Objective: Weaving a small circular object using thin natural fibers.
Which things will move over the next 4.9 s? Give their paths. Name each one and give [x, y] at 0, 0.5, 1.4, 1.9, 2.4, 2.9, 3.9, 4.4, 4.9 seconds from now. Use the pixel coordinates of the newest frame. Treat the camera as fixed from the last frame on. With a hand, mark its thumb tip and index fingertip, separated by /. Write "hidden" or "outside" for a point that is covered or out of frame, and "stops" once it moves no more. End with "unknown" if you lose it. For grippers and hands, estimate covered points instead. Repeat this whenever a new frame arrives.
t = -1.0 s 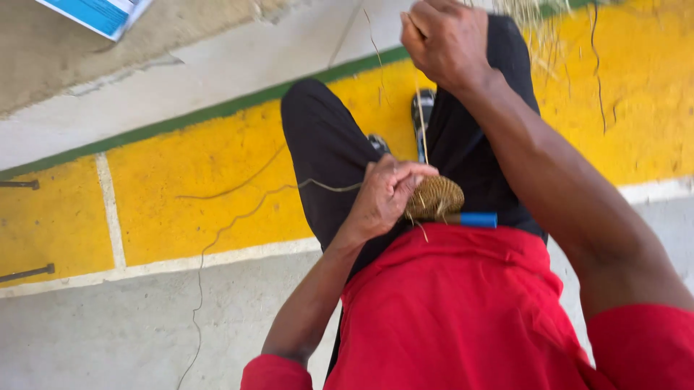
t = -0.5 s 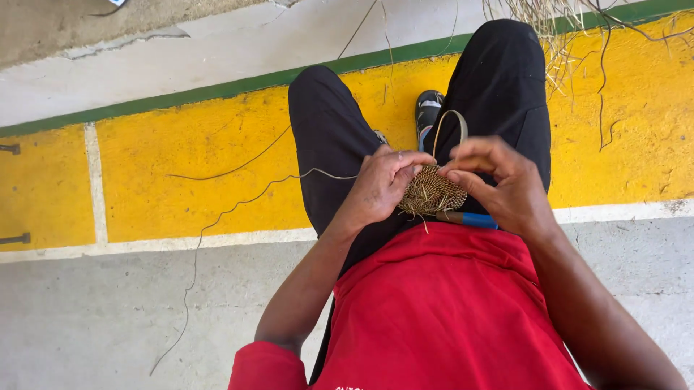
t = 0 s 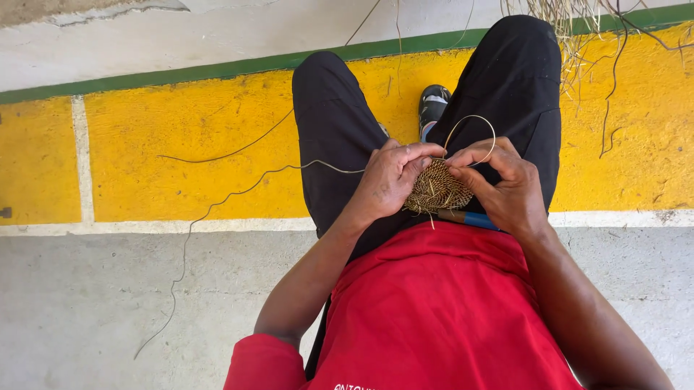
small round woven fiber disc: [438, 186] [437, 188] [432, 160] [432, 159] [436, 161] [434, 155] [437, 200] [434, 191] [430, 190]
awl with blue and brown handle: [466, 218] [466, 218] [456, 196] [457, 199] [457, 204] [455, 202] [486, 214] [502, 220] [502, 220]
thin pale weaving fiber strand: [475, 116] [470, 133] [456, 116] [450, 118] [455, 130] [474, 136] [491, 139] [505, 140] [491, 134]
left hand: [432, 158]/[441, 149] [431, 160]/[442, 149] [423, 160]/[416, 154] [422, 165]/[417, 159] [424, 170]/[420, 165] [426, 173]/[424, 168] [433, 180]/[434, 174] [433, 166]/[441, 160] [430, 163]/[444, 156]
right hand: [452, 172]/[455, 163] [445, 171]/[448, 162] [450, 207]/[450, 171] [442, 205]/[443, 174] [444, 208]/[444, 174] [443, 205]/[442, 174] [445, 159]/[443, 157] [596, 134]/[576, 125] [453, 179]/[458, 172]

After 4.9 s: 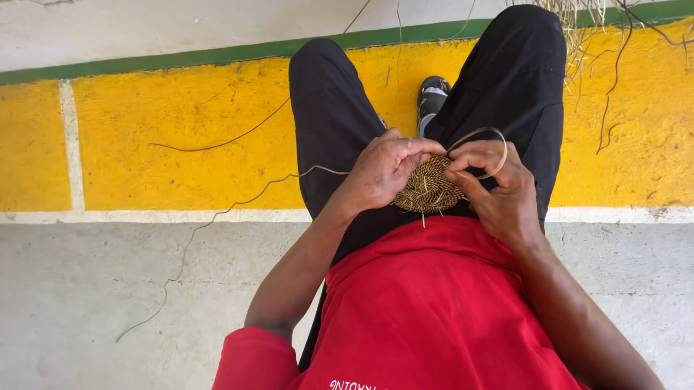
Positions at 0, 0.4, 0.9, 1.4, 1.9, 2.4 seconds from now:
thin pale weaving fiber strand: [490, 129] [492, 132] [493, 133] [497, 129] [473, 177] [443, 128]
left hand: [427, 158]/[442, 151] [429, 164]/[443, 154] [422, 169]/[443, 154] [420, 170]/[441, 155] [416, 166]/[436, 156] [422, 176]/[440, 168]
right hand: [450, 175]/[456, 168] [445, 177]/[455, 170] [444, 176]/[454, 170] [449, 170]/[455, 164] [448, 172]/[446, 162] [457, 107]/[452, 106]

